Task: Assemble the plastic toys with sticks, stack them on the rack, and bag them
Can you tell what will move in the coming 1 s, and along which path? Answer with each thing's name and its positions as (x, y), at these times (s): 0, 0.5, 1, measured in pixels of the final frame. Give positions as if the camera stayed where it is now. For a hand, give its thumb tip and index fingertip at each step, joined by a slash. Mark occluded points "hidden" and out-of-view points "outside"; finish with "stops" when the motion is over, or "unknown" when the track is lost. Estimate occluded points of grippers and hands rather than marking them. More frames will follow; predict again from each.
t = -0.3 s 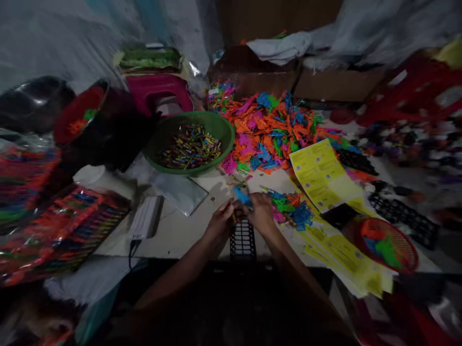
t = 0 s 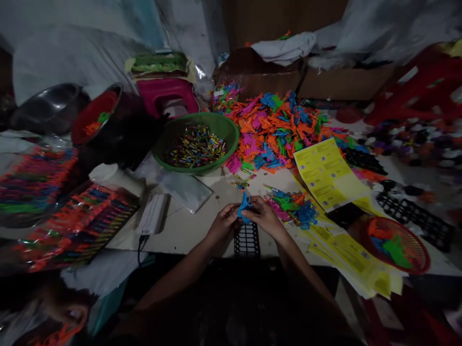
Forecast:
blue plastic toy: (244, 208) (265, 217) (272, 236)
left hand: (242, 210)/(243, 204) (259, 233)/(254, 224) (262, 253)/(258, 237)
right hand: (245, 211)/(247, 202) (261, 220)/(270, 217) (270, 239)/(280, 236)

